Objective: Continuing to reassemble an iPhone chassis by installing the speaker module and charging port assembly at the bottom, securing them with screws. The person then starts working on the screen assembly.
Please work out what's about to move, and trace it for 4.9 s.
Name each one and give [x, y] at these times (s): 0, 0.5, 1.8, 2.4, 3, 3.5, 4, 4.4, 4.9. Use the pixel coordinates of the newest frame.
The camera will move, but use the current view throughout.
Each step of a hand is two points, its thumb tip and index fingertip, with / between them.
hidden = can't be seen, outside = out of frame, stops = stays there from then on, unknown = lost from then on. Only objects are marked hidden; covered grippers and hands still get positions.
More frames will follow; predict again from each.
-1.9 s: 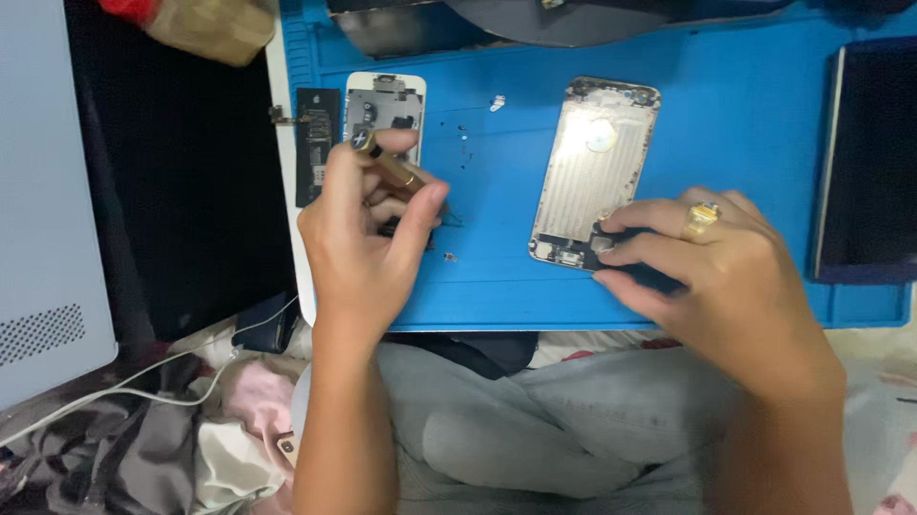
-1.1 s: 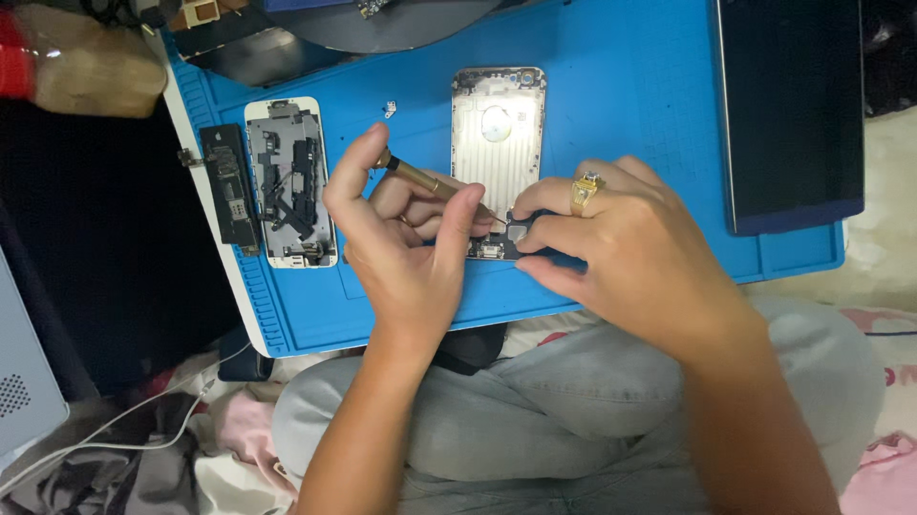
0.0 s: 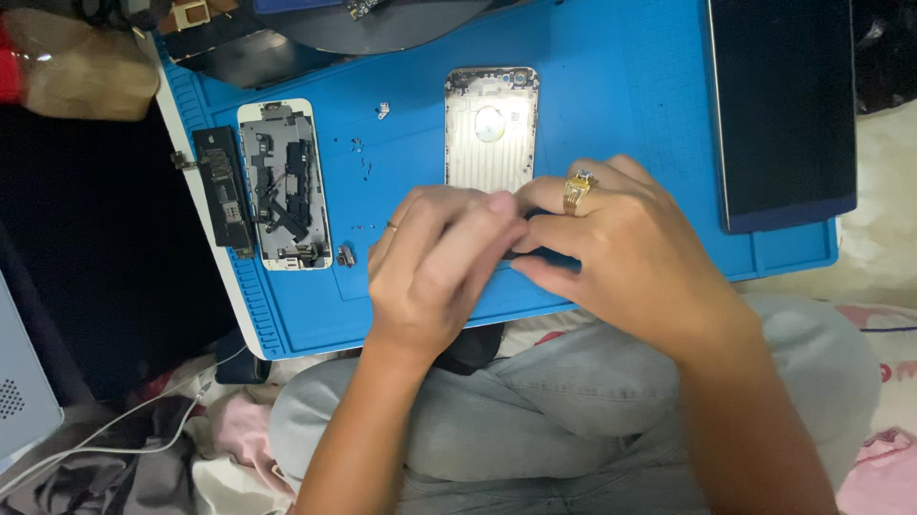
gold precision screwdriver: hidden hidden hidden hidden hidden [302, 192] [246, 184] [250, 192] [355, 212]
left hand: [512, 213]/[498, 202] [485, 229]/[513, 219] [513, 231]/[503, 199] [513, 233]/[507, 201] [498, 218]/[512, 213] [344, 199]/[245, 150] [269, 184]/[196, 128] [269, 187]/[170, 140] [366, 223]/[285, 160]
right hand: [515, 250]/[525, 245] [516, 253]/[514, 237] [513, 259]/[531, 248] [516, 251]/[531, 249] [517, 242]/[527, 229] [516, 265]/[525, 250] [513, 232]/[519, 234] [493, 223]/[509, 225] [454, 241]/[468, 236]

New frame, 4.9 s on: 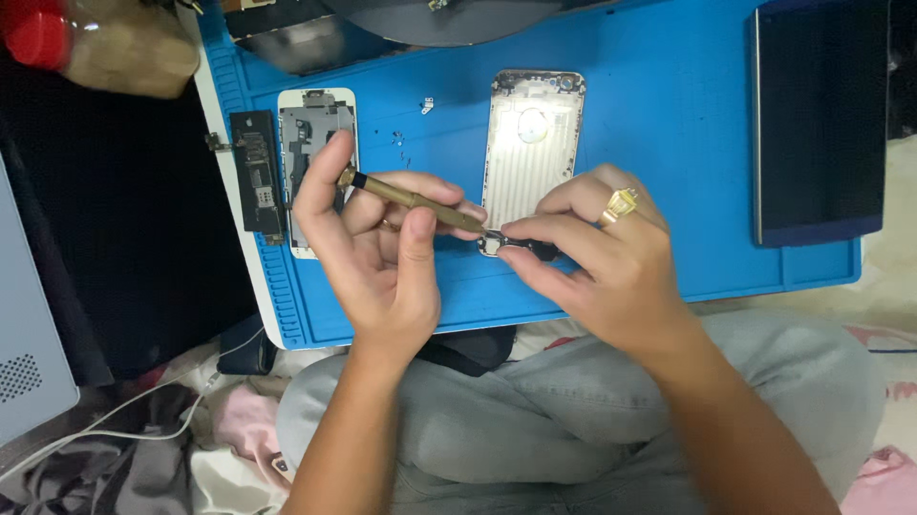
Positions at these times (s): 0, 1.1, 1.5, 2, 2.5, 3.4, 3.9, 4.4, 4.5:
gold precision screwdriver: [413, 202] [426, 207] [424, 203] [531, 199] [535, 198] hidden hidden hidden hidden
left hand: [423, 213]/[348, 146] [434, 219]/[369, 152] [439, 216]/[365, 153] [541, 216]/[511, 168] [546, 214]/[522, 166] [571, 220]/[596, 201] [559, 220]/[597, 218] [568, 218]/[590, 208] [568, 223]/[596, 211]
right hand: [495, 238]/[511, 234] [507, 227]/[518, 241] [550, 218]/[559, 206] [572, 219]/[579, 216] [573, 219]/[583, 216] [569, 216]/[585, 210] [576, 208]/[587, 217] [571, 218]/[583, 214] [577, 210]/[581, 210]

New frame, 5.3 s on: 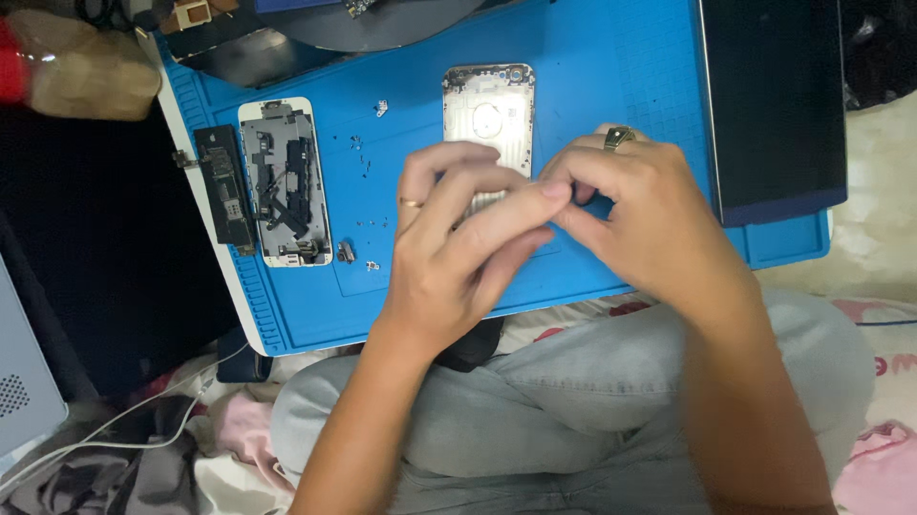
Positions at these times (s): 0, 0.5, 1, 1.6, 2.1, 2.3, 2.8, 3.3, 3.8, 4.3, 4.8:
left hand: [544, 218]/[556, 188] [514, 214]/[575, 207] [536, 204]/[551, 187] [524, 197]/[543, 177] [329, 192]/[187, 140] [321, 192]/[211, 138] [319, 180]/[233, 125] [304, 187]/[236, 120] [312, 188]/[261, 122] [306, 184]/[245, 126] [310, 181]/[254, 126]
right hand: [546, 192]/[550, 206] [563, 200]/[554, 206] [559, 192]/[561, 206] [543, 194]/[571, 203] [524, 227]/[516, 208] [524, 221]/[523, 206] [527, 175]/[528, 192] stops

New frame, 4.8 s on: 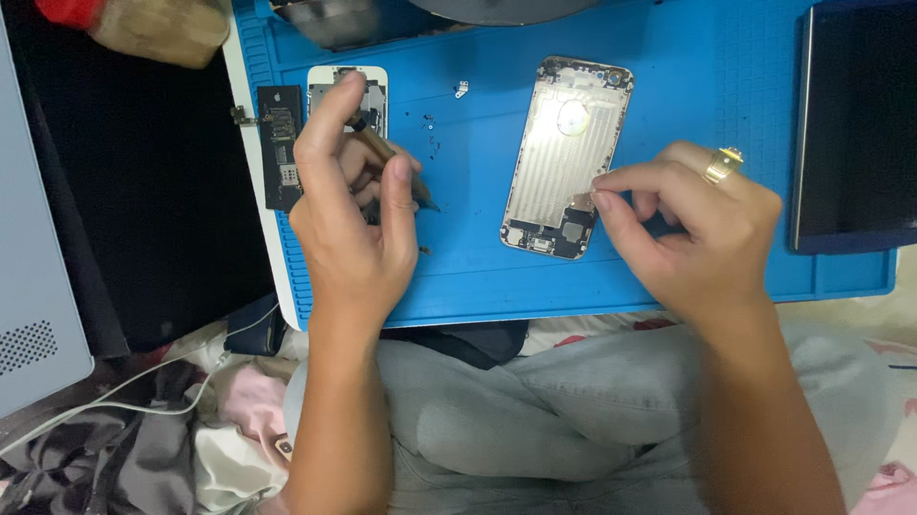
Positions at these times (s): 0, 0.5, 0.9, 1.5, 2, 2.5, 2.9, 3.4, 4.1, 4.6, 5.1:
gold precision screwdriver: [387, 156] [467, 204] [471, 207] [495, 223] [494, 219] [504, 215] [512, 215] hidden hidden hidden hidden
left hand: [397, 156]/[353, 89] [477, 213]/[412, 153] [480, 216]/[416, 161] [503, 232]/[450, 194] [503, 229]/[448, 196] [517, 230]/[469, 204] [524, 233]/[490, 199] [543, 237]/[558, 232] [539, 243]/[564, 234] [556, 232]/[551, 216] [568, 244]/[564, 219]
right hand: [603, 178]/[603, 193] [517, 243]/[541, 230] [524, 234]/[551, 242] [529, 225]/[557, 242] [579, 209]/[566, 207] [567, 219]/[563, 175] [568, 218]/[564, 176] [558, 208]/[560, 180] [551, 215]/[558, 171] [567, 213]/[557, 174] [564, 209]/[556, 174]

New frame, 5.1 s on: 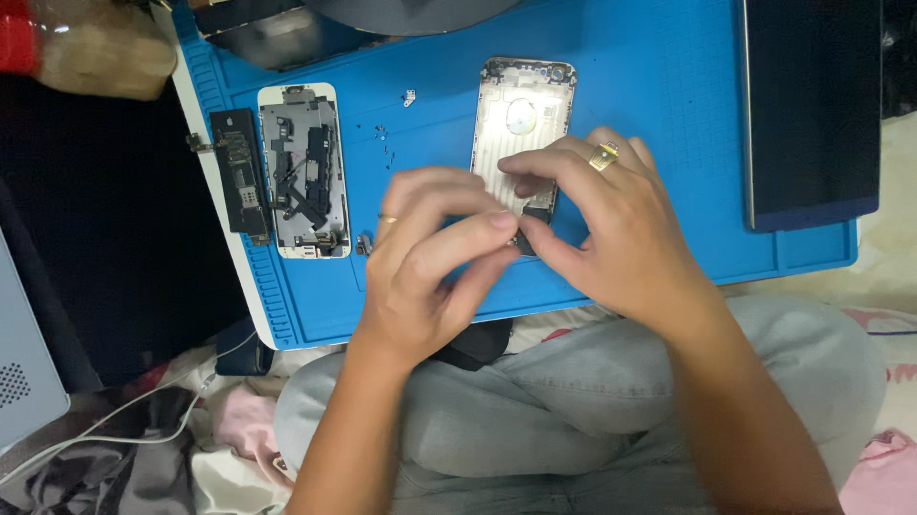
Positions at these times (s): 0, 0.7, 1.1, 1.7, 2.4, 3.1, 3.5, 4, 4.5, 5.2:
gold precision screwdriver: hidden hidden hidden hidden [568, 375] [485, 267] [358, 202] [392, 194] [465, 216] hidden
left hand: [517, 244]/[503, 221] [485, 250]/[513, 247] [527, 231]/[589, 220] [539, 368]/[559, 359] [540, 373]/[547, 380] [473, 283]/[511, 251] [384, 188]/[364, 190] [422, 189]/[400, 148] [484, 239]/[437, 202] [496, 246]/[493, 235]
right hand: [522, 207]/[509, 174] [512, 213]/[507, 178] [527, 198]/[504, 184] [519, 208]/[505, 195] [519, 212]/[512, 193] [581, 192]/[524, 212] [532, 270]/[515, 218] [523, 269]/[519, 231] stops

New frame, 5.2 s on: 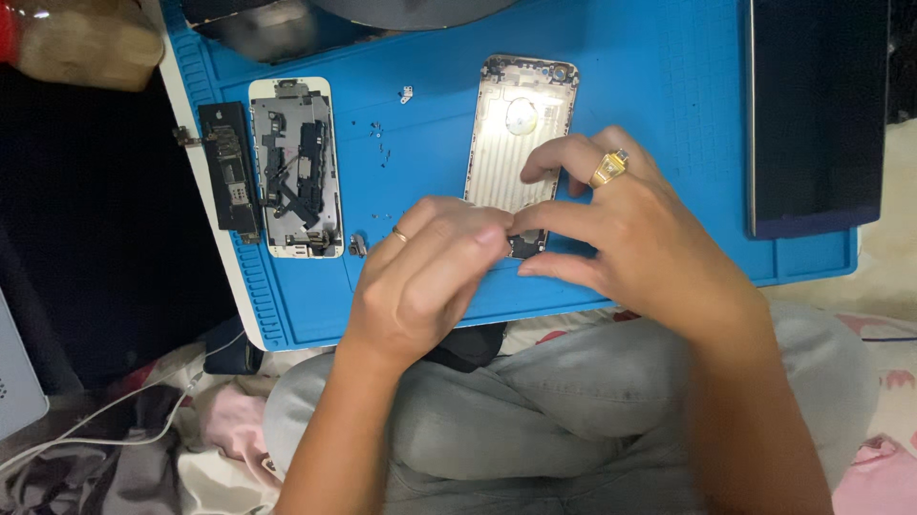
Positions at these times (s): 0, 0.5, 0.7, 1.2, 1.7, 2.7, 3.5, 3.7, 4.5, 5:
gold precision screwdriver: hidden hidden hidden hidden hidden hidden hidden hidden [436, 298] [295, 183]
left hand: [495, 248]/[492, 238] [470, 246]/[507, 238] [488, 246]/[499, 235] [486, 241]/[517, 239] [503, 242]/[494, 235] [492, 245]/[519, 227] [502, 238]/[510, 223] [504, 244]/[514, 224] [468, 314]/[367, 265] [313, 184]/[219, 150]
right hand: [515, 268]/[519, 231] [514, 269]/[517, 227] [515, 268]/[513, 230] [513, 266]/[517, 229] [514, 268]/[518, 220] [510, 269]/[521, 215] [513, 269]/[519, 216] [513, 281]/[519, 216] [503, 312]/[509, 311] [617, 175]/[617, 162]

